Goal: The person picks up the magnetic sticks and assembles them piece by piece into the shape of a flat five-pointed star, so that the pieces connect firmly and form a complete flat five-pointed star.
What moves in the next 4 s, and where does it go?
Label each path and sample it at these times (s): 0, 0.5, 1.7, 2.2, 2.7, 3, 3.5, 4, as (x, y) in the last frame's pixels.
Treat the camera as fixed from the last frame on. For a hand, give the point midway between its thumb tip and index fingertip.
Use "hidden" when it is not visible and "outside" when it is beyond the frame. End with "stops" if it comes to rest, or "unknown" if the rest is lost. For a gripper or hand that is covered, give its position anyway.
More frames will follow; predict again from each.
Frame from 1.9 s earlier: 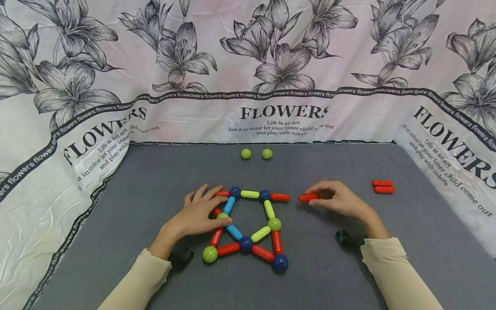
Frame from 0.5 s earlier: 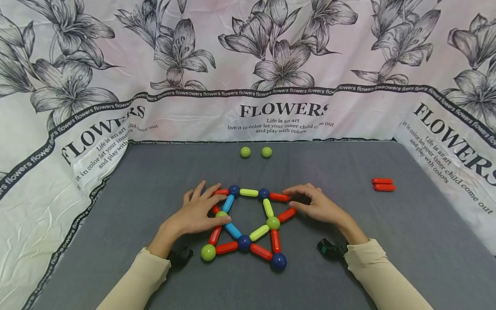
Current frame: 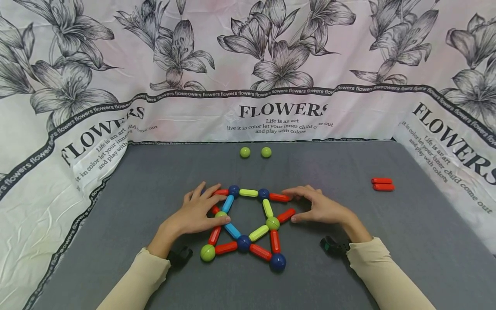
green magnetic ball: (266, 152) (266, 152) (266, 152) (267, 156) (281, 174) (292, 191) (292, 202) (292, 204)
right hand: (290, 206) (288, 206) (281, 157) (268, 156) (282, 175) (293, 193) (293, 203) (292, 206)

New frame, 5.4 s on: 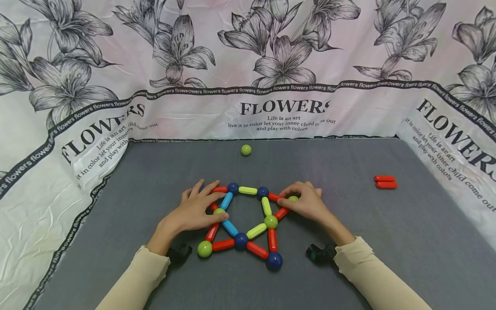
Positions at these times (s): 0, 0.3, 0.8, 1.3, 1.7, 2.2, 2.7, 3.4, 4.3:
green magnetic ball: (294, 201) (294, 201) (293, 202) (295, 203) (264, 252) stops
red magnetic stick: (386, 185) (386, 185) (386, 185) (386, 185) (386, 185) (386, 185) (385, 184) (364, 172) (292, 207)
right hand: (283, 200) (284, 198) (291, 205) (293, 204) (309, 188) (381, 169) (385, 184) (364, 175) (296, 205)

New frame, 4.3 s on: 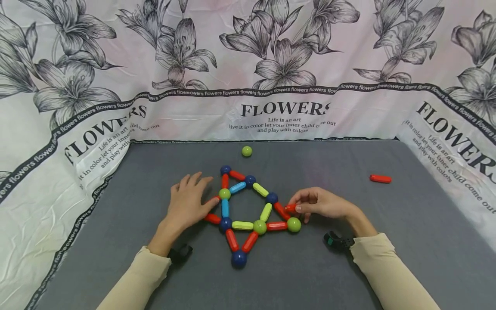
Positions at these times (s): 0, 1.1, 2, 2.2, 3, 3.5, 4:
magnetic stick-and-ball star structure: (246, 210) (235, 202) (240, 205) (241, 206) (242, 208) stops
red magnetic stick: (293, 208) (290, 198) (278, 209) (279, 211) (288, 216) stops
red magnetic stick: (381, 179) (381, 179) (381, 179) (381, 179) (380, 179) (349, 175) (313, 185)
left hand: (221, 190) (230, 202) (237, 214) (238, 214) (239, 216) (242, 215) (236, 212)
right hand: (296, 207) (291, 198) (279, 210) (283, 206) (377, 176) (346, 176) (311, 188)

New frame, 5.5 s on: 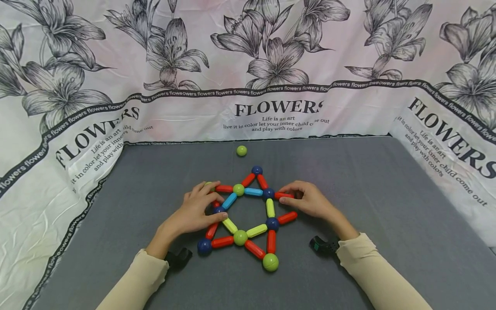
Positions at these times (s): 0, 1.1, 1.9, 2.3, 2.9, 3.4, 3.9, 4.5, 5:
magnetic stick-and-ball star structure: (247, 214) (241, 217) (227, 221) (233, 218) (233, 218) (233, 218) (233, 218) (240, 217) (241, 217)
red magnetic stick: (284, 196) (269, 199) stops
green magnetic ball: (241, 151) (241, 151) (241, 151) (241, 153) (260, 157) (284, 180) (291, 200) (291, 204) (291, 208)
left hand: (231, 210) (223, 213) (209, 219) (208, 219) (213, 217) (220, 215) stops
right hand: (283, 197) (285, 179) (253, 152) (243, 152) (263, 157) (286, 180) (291, 201) (286, 211) (286, 210)

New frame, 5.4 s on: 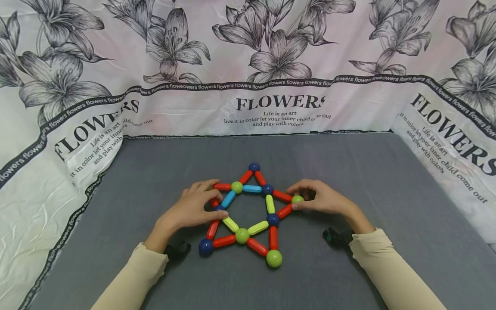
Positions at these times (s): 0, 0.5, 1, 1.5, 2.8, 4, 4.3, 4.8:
green magnetic ball: (298, 201) (301, 198) (300, 196) (298, 192) (299, 192) (300, 191) hidden hidden
left hand: (230, 209) (229, 200) (223, 200) (220, 195) (227, 210) (225, 212) (230, 214) (231, 214)
right hand: (293, 200) (299, 188) (295, 197) (296, 192) (293, 195) (293, 198) (288, 209) (287, 212)

